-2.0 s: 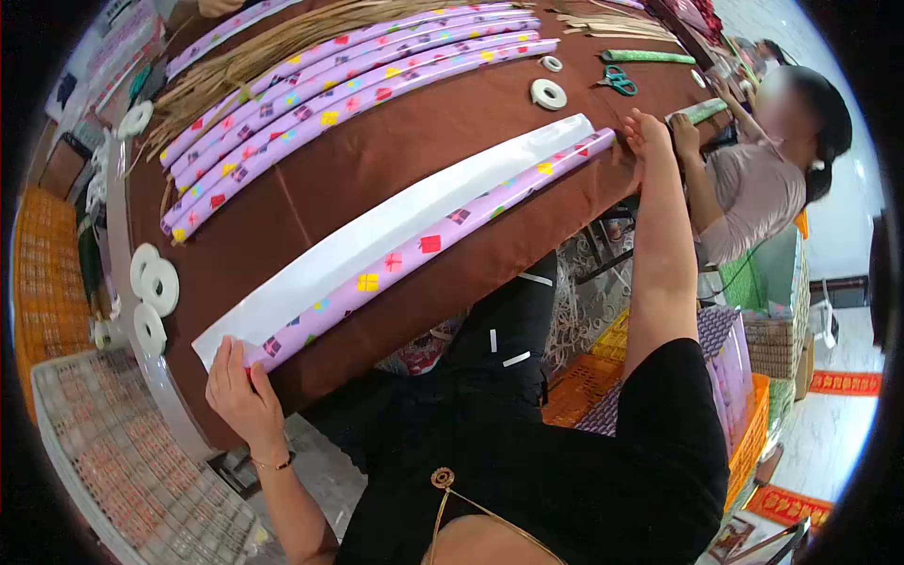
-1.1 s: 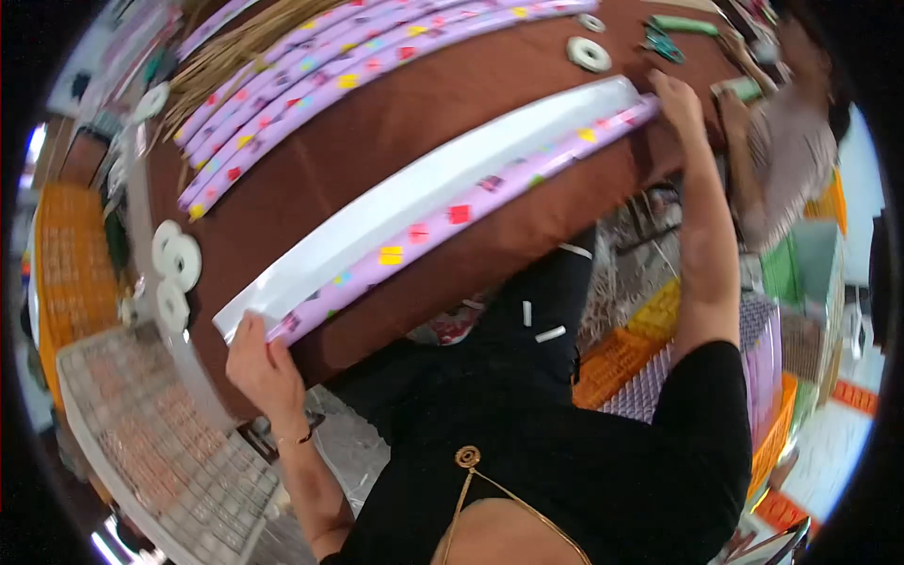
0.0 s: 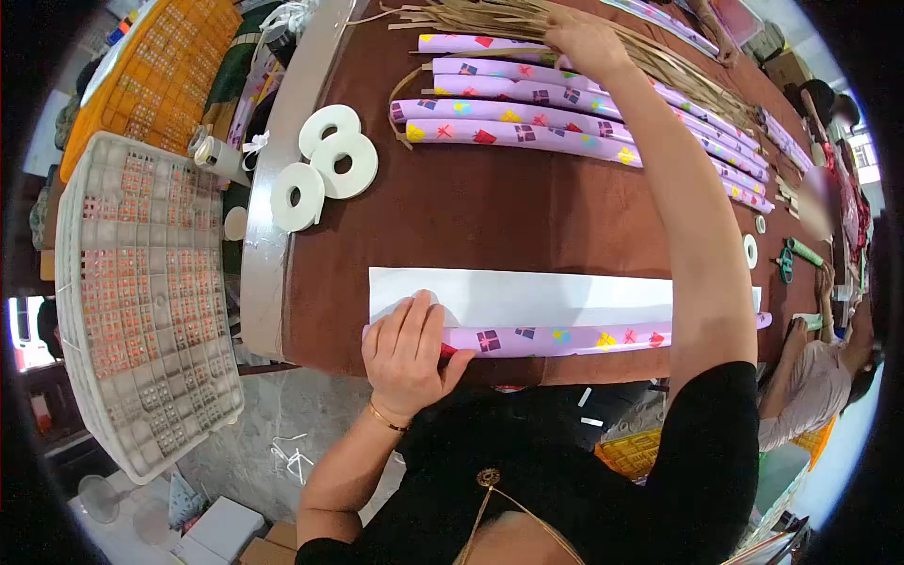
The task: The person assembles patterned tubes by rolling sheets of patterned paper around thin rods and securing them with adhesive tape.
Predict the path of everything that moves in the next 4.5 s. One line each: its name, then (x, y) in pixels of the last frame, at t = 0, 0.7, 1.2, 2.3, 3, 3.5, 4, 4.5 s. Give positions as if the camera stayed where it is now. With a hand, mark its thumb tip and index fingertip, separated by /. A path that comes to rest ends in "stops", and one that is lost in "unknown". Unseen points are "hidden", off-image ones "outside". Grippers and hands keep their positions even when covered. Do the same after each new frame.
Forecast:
purple gift-patterned paper roll: (636, 335) (652, 344) (648, 350) (605, 342) (603, 336) (607, 341) (635, 349) (635, 356)
long brown paper strip: hidden hidden hidden hidden hidden hidden (553, 8) outside
right hand: (551, 46)/(535, 35) (776, 96)/(761, 103) (743, 47)/(743, 50) (492, 4)/outside (496, 36)/(488, 18) (517, 45)/(521, 41) (559, 8)/(556, 4) outside

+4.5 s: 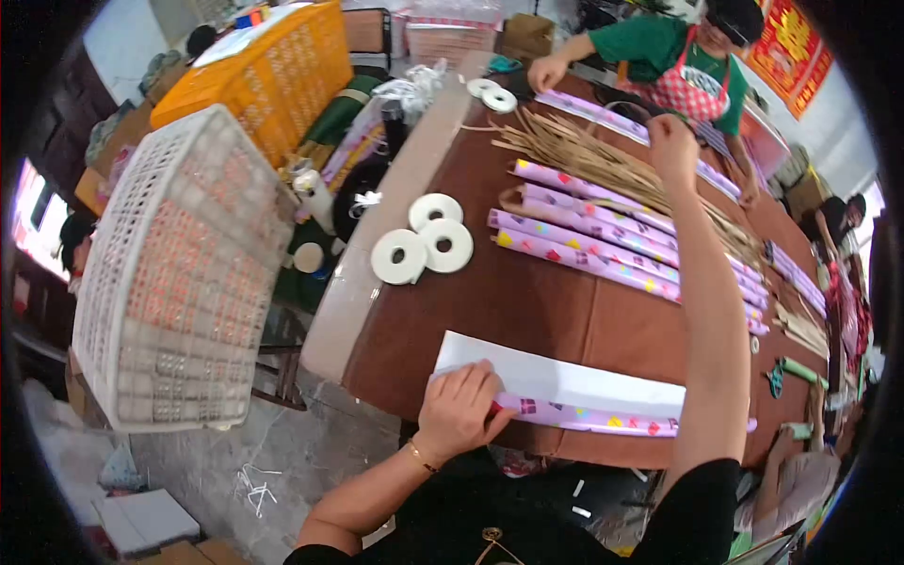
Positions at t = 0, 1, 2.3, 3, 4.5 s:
purple gift-patterned paper roll: (638, 422) (657, 431) (648, 433) (653, 420) (615, 392)
long brown paper strip: (633, 109) hidden (573, 427) (603, 454) (538, 412)
left hand: (511, 404)/(492, 377) (530, 411)/(519, 384) (545, 414)/(556, 406) (544, 420)/(544, 415) (518, 411)/(498, 371)

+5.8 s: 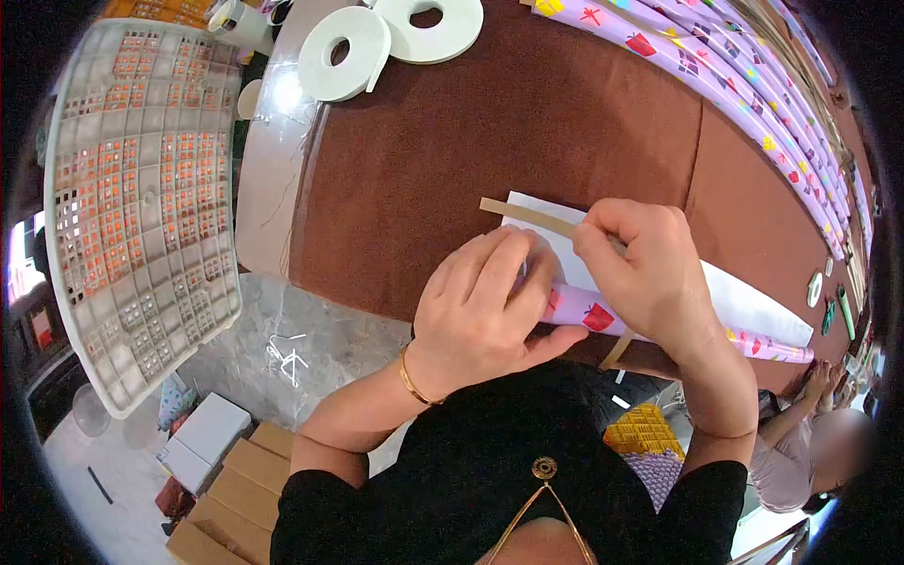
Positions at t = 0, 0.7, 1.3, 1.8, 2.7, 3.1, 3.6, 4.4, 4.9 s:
purple gift-patterned paper roll: (749, 339) (749, 338) (775, 343) (789, 347) (785, 343) (772, 344) (759, 347) (760, 357) (718, 340)
long brown paper strip: (617, 350) (620, 345) (682, 359) (717, 368) (727, 364) (729, 281) (666, 258) (720, 288) (718, 285)
left hand: (576, 320)/(544, 261) (581, 319)/(541, 259) (572, 313)/(540, 240) (579, 312)/(542, 237) (577, 314)/(542, 237) (578, 312)/(540, 240) (578, 312)/(540, 242) (636, 348)/(661, 299) (667, 348)/(682, 298)
right hand: (585, 227)/(593, 243) (588, 225)/(596, 239) (671, 256)/(673, 267) (710, 275)/(714, 290) (709, 267)/(716, 279) (696, 272)/(718, 252) (608, 323)/(627, 247) (677, 340)/(700, 294) (733, 288)/(727, 293)

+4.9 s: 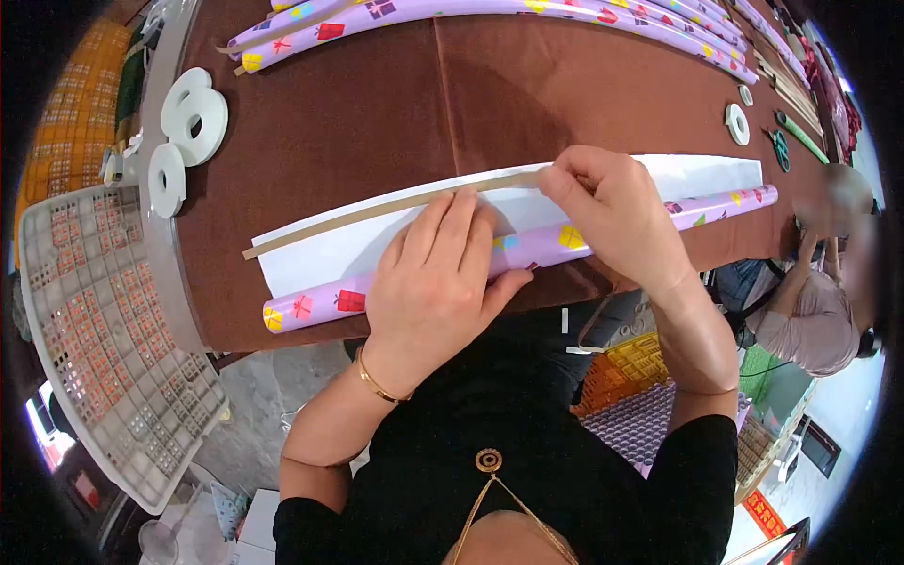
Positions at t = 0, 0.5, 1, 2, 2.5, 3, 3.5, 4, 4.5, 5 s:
purple gift-patterned paper roll: (576, 236) (636, 220) (636, 219) (637, 218) (648, 218) (609, 225) (615, 231) (551, 262) (558, 265) (557, 251)
long brown paper strip: (534, 178) (626, 176) (622, 170) (618, 166) (635, 162) (612, 166) (600, 174) (571, 195) (549, 201) (552, 189)
left hand: (514, 274)/(488, 215) (518, 272)/(486, 213) (516, 270)/(486, 211) (515, 270)/(485, 211) (513, 267)/(483, 213) (514, 271)/(483, 213) (526, 283)/(488, 220) (463, 293)/(432, 263) (536, 284)/(524, 234) (567, 273)/(553, 204)
right hand: (554, 170)/(565, 180) (681, 179)/(682, 187) (677, 168)/(682, 174) (667, 163)/(678, 165) (512, 266)/(510, 187) (576, 240)/(588, 177) (632, 225)/(642, 175) (606, 217)/(605, 171) (545, 265)/(557, 200) (642, 173)/(646, 147)

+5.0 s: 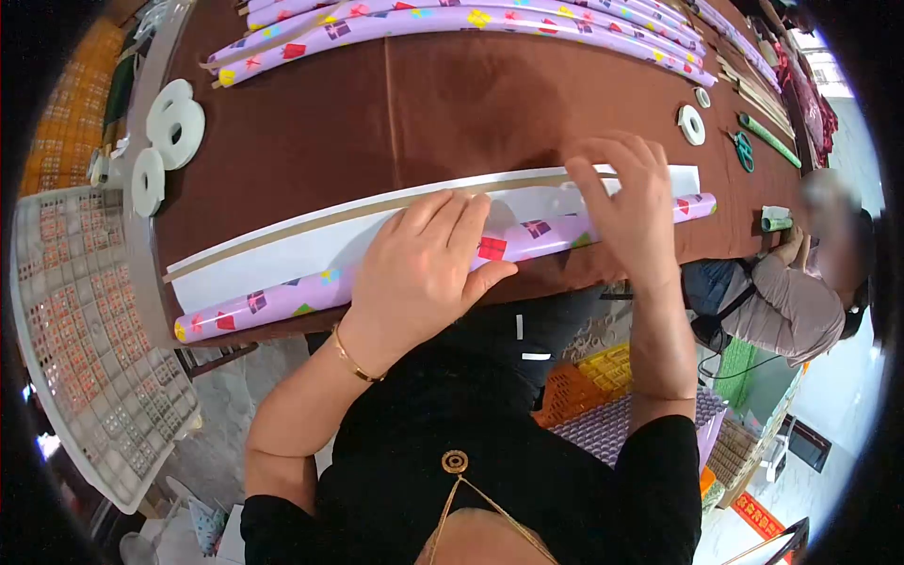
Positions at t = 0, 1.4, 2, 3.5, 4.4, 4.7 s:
purple gift-patterned paper roll: (489, 246) (494, 242) (494, 242) (446, 276) (512, 265) (523, 263)
long brown paper strip: (483, 188) (476, 190) (478, 184) (457, 205) (442, 213) (407, 227)
left hand: (500, 267)/(482, 201) (502, 264)/(480, 198) (498, 262)/(481, 196) (550, 238)/(570, 208) (670, 193)/(672, 178) (687, 183)/(684, 172)
right hand: (575, 169)/(578, 145) (636, 174)/(646, 179) (576, 216)/(584, 166) (679, 192)/(683, 175) (681, 199)/(684, 186) (682, 201)/(687, 187)

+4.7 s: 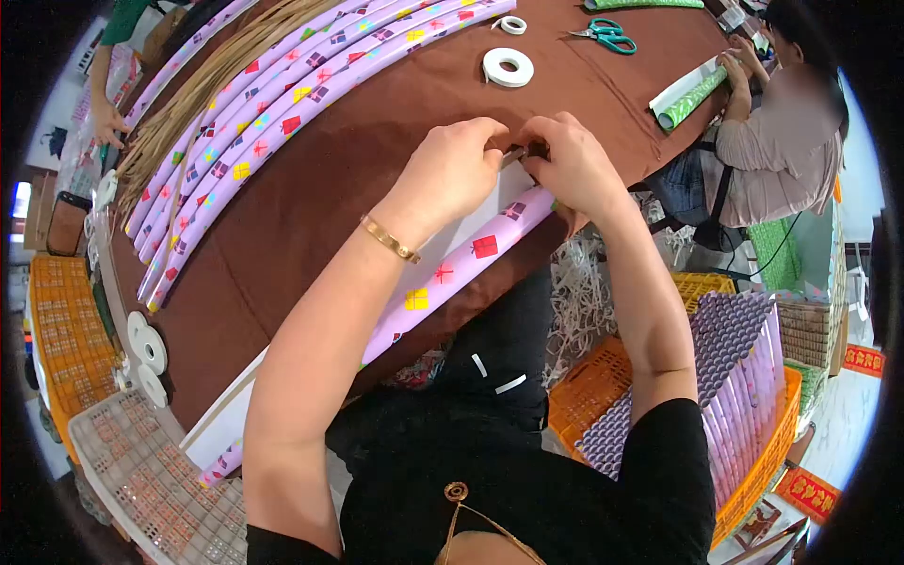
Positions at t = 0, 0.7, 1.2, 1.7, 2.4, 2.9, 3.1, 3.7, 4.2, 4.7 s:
purple gift-patterned paper roll: (370, 345) (374, 337) (375, 337) (376, 334) (375, 334) (371, 334) (372, 333) (368, 337) (352, 342) (437, 278)
long brown paper strip: (254, 376) (426, 229) (428, 223) (428, 222) (434, 212) (420, 225) (422, 219) (400, 233) (416, 213) (416, 213)
left hand: (496, 151)/(497, 137) (503, 158)/(499, 135) (502, 158)/(498, 130) (507, 154)/(503, 126) (506, 151)/(500, 126) (515, 151)/(508, 132) (513, 151)/(502, 130) (510, 148)/(499, 128) (489, 114)/(469, 101) (427, 300)/(447, 257)
right hand: (533, 161)/(529, 142) (530, 154)/(534, 148) (510, 207)/(514, 201) (524, 177)/(533, 164) (423, 342)/(426, 343) (580, 209)/(570, 184) (552, 151)/(546, 130) (618, 216)/(617, 201) (509, 165)/(521, 143) (528, 160)/(537, 137)

